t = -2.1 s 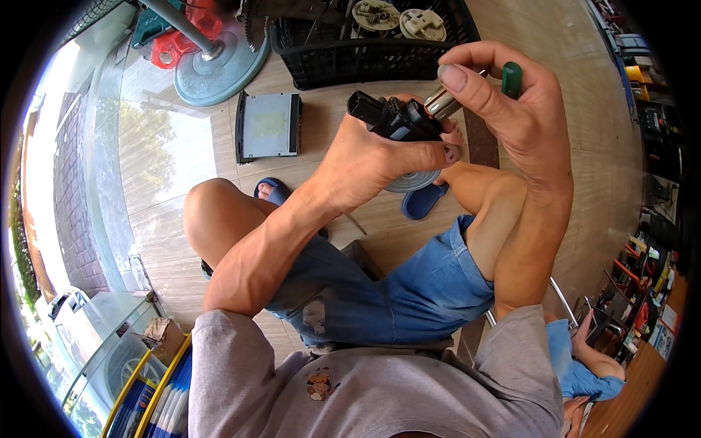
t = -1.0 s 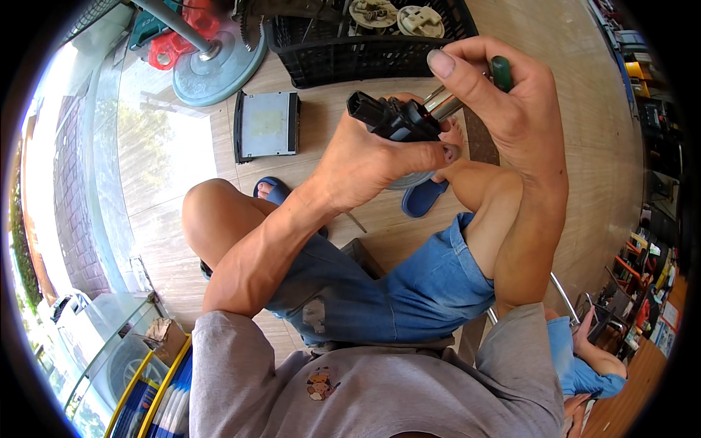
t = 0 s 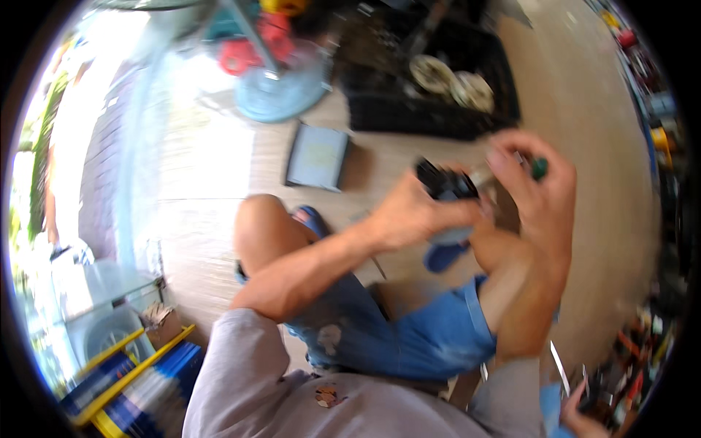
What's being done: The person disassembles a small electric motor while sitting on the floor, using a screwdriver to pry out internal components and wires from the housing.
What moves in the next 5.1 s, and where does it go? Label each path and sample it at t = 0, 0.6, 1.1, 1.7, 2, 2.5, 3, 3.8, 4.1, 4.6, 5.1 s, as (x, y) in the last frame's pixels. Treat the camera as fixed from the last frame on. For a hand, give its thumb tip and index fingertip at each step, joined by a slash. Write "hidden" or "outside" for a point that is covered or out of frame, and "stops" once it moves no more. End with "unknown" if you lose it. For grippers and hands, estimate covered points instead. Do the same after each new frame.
black gear motor with exposed rotor and round silver cover: (452, 191) (448, 186) (422, 159) (407, 146) (411, 154) (409, 155) (409, 153) (415, 158) (414, 157) (419, 155) (418, 153)
green-handled screwdriver: (532, 166) (526, 166) (526, 181) (511, 173) (490, 180) (488, 177) (490, 175) (489, 164) (489, 163) (493, 157) (493, 157)
left hand: (479, 214)/(479, 203) (478, 200)/(482, 180) (374, 105)/(456, 135) (354, 99)/(431, 112) (355, 102)/(435, 118) (354, 102)/(435, 121) (353, 102)/(434, 120) (363, 106)/(445, 125) (367, 104)/(448, 125) (375, 101)/(450, 130) (376, 100)/(451, 128)
right hand: (496, 158)/(496, 154) (494, 151)/(496, 149) (562, 131)/(513, 141) (517, 183)/(520, 160) (482, 186)/(490, 163) (490, 178)/(482, 162) (491, 183)/(486, 165) (488, 179)/(488, 155) (490, 181)/(491, 153) (492, 170)/(493, 144) (492, 173)/(492, 147)

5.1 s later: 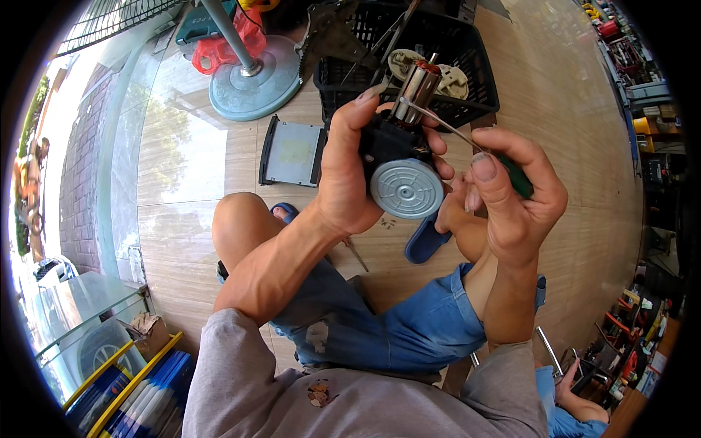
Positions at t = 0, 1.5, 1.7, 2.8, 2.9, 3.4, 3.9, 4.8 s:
green-handled screwdriver: (478, 147) (492, 147) (493, 148) (495, 142) (495, 142) (495, 142) (499, 140) (514, 129)
left hand: (352, 91)/(431, 118) (369, 94)/(432, 118) (371, 95)/(433, 119) (376, 95)/(431, 119) (377, 96)/(429, 120) (376, 94)/(431, 119) (377, 98)/(429, 120) (380, 106)/(434, 125)
right hand: (477, 164)/(477, 137) (496, 157)/(489, 129) (498, 159)/(491, 131) (492, 152)/(493, 131) (491, 150)/(493, 130) (497, 150)/(494, 126) (499, 149)/(499, 127) (516, 136)/(511, 114)

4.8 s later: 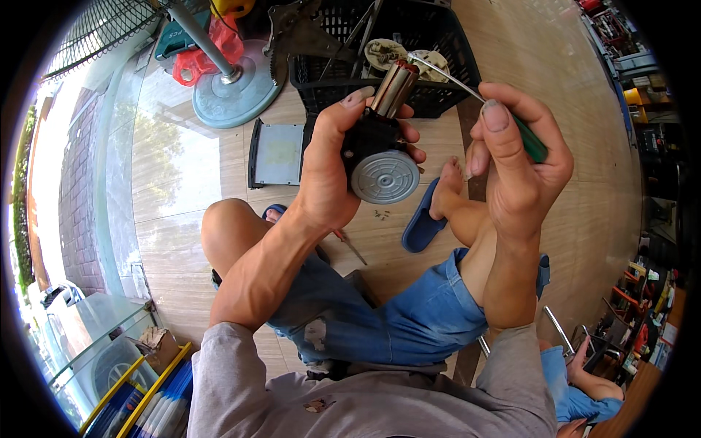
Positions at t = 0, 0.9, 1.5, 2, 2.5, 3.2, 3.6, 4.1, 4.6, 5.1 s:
black gear motor with exposed rotor and round silver cover: (379, 136) (377, 135) (376, 135) (376, 135) (363, 142) (202, 125) (200, 160) (259, 124) (337, 90) (360, 115)
green-handled screwdriver: (486, 103) (496, 104) (495, 102) (488, 101) (480, 100) (416, 99) (346, 149) (311, 179) (304, 186) (309, 196)
right hand: (488, 110)/(483, 89) (503, 114)/(493, 87) (501, 109)/(491, 86) unknown

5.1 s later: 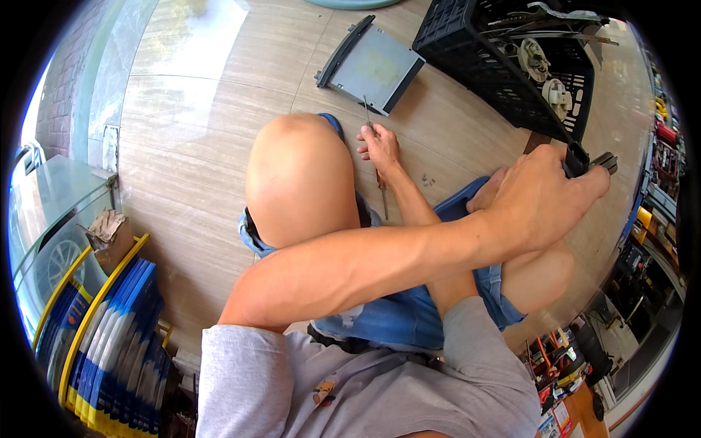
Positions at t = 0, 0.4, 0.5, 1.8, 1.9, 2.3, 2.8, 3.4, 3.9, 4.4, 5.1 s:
black gear motor with exposed rotor and round silver cover: (579, 163) (581, 148) (581, 146) (581, 139) (580, 138) (583, 138) (595, 188) (528, 165) (440, 144) (431, 137) (427, 136)
green-handled screwdriver: (369, 124) (370, 118) (369, 116) (368, 120) (369, 121) (384, 133) hidden hidden hidden hidden hidden
left hand: (593, 178)/(572, 197) (596, 166)/(576, 186) (597, 166)/(577, 187) (599, 156)/(577, 178) (601, 155)/(580, 176) (612, 141)/(590, 165) (598, 113)/(595, 140) (504, 103)/(489, 111) (426, 112)/(411, 115) (421, 110)/(407, 113) (411, 119)/(388, 108)
right hand: (365, 126)/(362, 132) (365, 122)/(361, 129) (364, 121)/(361, 127) (362, 123)/(360, 130) (364, 125)/(361, 131) (379, 138)/(374, 143) (544, 136)/(538, 127) (602, 190)/(595, 187) unknown

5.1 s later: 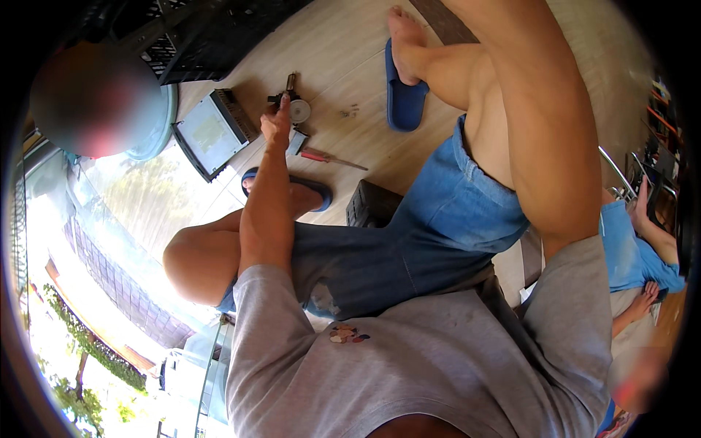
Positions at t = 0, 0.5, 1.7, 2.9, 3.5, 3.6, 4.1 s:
black gear motor with exposed rotor and round silver cover: (291, 103) (285, 117) stops
green-handled screwdriver: hidden hidden hidden (95, 171) (178, 151) (190, 152) (186, 165)
hollow gray metal motor housing: (297, 142) (295, 137) (128, 274) (139, 206) (141, 202) (136, 204) (106, 226)
left hand: (287, 97)/(277, 107) (311, 141)/(289, 131) (256, 148)/(225, 129) (255, 126)/(222, 100) (244, 114)/(215, 92) (240, 117)/(207, 95) (226, 128)/(190, 119)

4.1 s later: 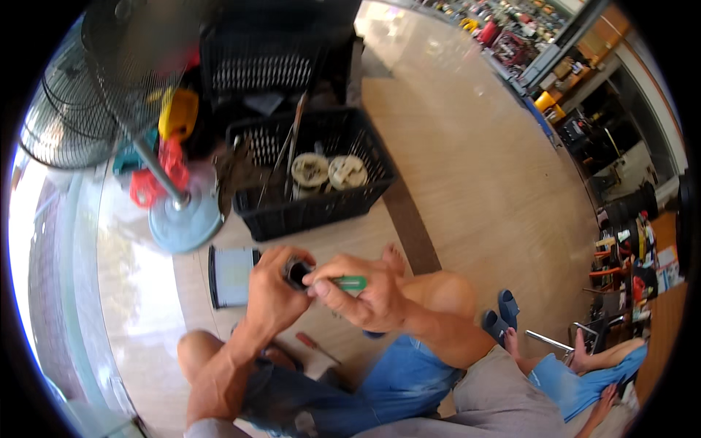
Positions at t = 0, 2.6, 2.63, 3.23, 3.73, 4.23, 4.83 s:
green-handled screwdriver: (334, 281) (340, 286) (340, 286) (336, 287) (366, 271) (347, 285) (361, 278)
hollow gray metal motor housing: (298, 273) (295, 268) (294, 267) (304, 271) (277, 258) (288, 270) (286, 261)
left hand: (318, 280)/(308, 263) (294, 268)/(301, 248) (294, 269)/(301, 248) (297, 274)/(307, 252) (282, 256)/(285, 240) (308, 264)/(302, 251) (325, 278)/(317, 252)
right hand: (321, 282)/(314, 276) (327, 281)/(329, 278) (325, 280)/(326, 278) (321, 279)/(324, 278) (351, 268)/(352, 268) (337, 283)/(335, 277) (356, 275)/(349, 272)

